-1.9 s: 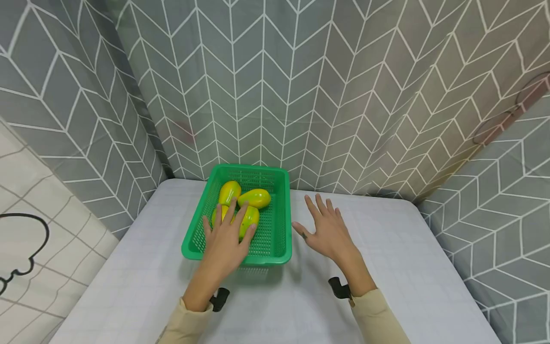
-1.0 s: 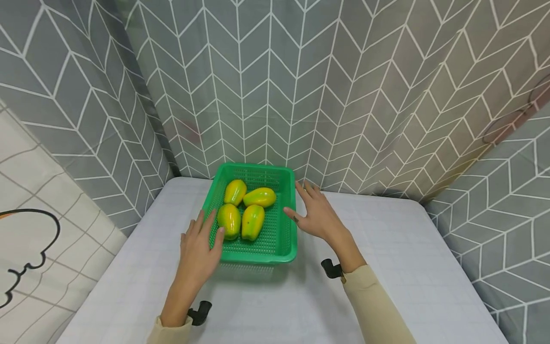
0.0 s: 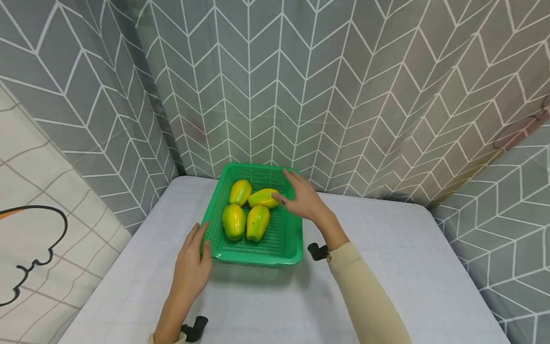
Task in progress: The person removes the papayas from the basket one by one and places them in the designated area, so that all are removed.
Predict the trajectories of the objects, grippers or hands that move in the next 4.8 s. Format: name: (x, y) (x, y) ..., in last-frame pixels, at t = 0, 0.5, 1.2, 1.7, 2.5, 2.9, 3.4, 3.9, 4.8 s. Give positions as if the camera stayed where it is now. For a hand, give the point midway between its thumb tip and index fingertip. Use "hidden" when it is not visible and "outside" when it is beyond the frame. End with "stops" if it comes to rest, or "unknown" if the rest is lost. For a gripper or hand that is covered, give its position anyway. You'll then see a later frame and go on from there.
left hand: (202, 234) (195, 236) stops
right hand: (276, 181) (269, 178) (265, 177) (264, 180) (264, 184) (262, 186) (262, 190) (260, 191) (258, 195)

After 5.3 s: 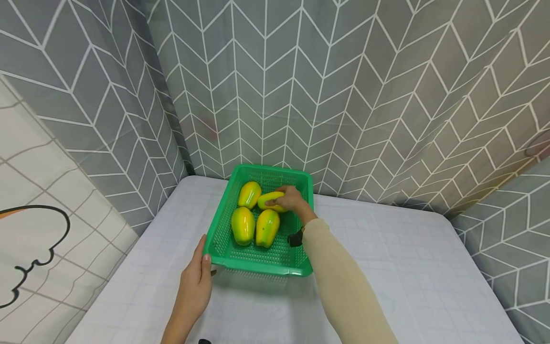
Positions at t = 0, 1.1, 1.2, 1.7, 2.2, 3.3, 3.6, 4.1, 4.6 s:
yellow-green papaya: (274, 202) (277, 191) (278, 190) (287, 183) (301, 179) (331, 194) (335, 203) (333, 210) (333, 215)
right hand: (269, 196) (275, 184) (276, 183) (286, 175) (299, 171) (331, 187) (333, 196) (332, 203) (333, 209)

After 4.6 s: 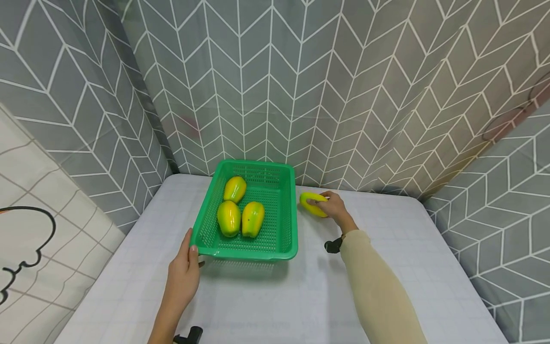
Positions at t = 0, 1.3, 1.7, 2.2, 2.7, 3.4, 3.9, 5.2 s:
right hand: (314, 199) (320, 204) (321, 204) (323, 204) (324, 205) (325, 205) (328, 204) (334, 185)

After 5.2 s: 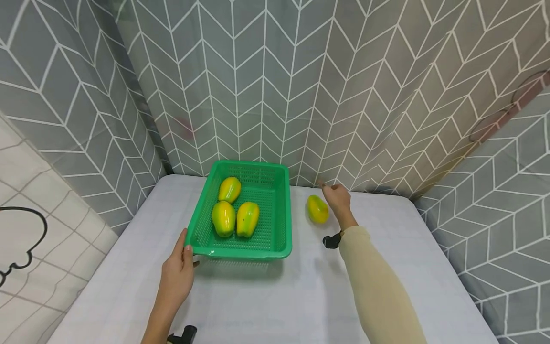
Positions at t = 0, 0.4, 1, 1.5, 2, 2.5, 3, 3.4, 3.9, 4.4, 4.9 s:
right hand: (328, 185) (324, 175) (316, 165) (304, 159) (291, 158) (281, 158) (274, 158) (263, 162) (254, 166) (244, 169) (239, 171)

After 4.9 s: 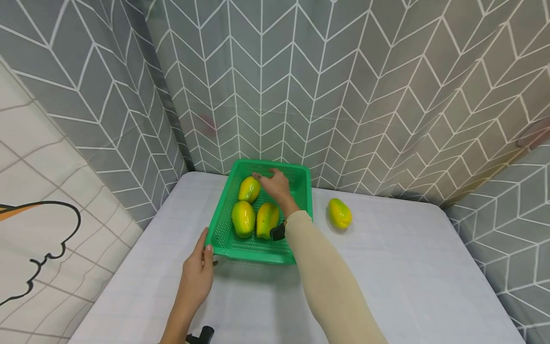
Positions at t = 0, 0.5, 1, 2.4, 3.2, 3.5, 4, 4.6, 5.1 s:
yellow-green papaya: (249, 189) (249, 189) (249, 189) (249, 190) (248, 190) (250, 190) (258, 189) (268, 185) (275, 183)
right hand: (260, 171) (257, 175) (254, 177) (249, 181) (246, 184) (249, 185) (257, 181) (267, 177) (274, 175)

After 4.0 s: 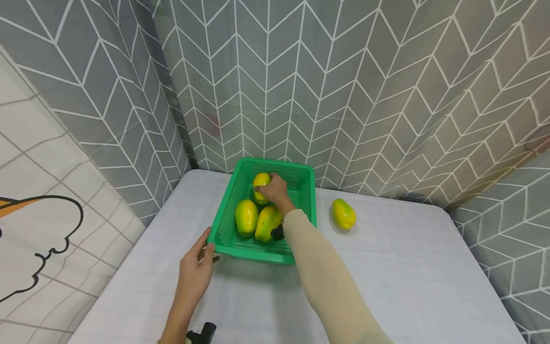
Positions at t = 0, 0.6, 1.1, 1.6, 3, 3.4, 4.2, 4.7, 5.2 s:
yellow-green papaya: (262, 188) (272, 184) (279, 182) (292, 180) (337, 182) (346, 187) (362, 196) (366, 203) (367, 209)
right hand: (261, 180) (270, 176) (278, 174) (291, 171) (338, 173) (348, 179) (364, 188) (369, 196) (370, 202)

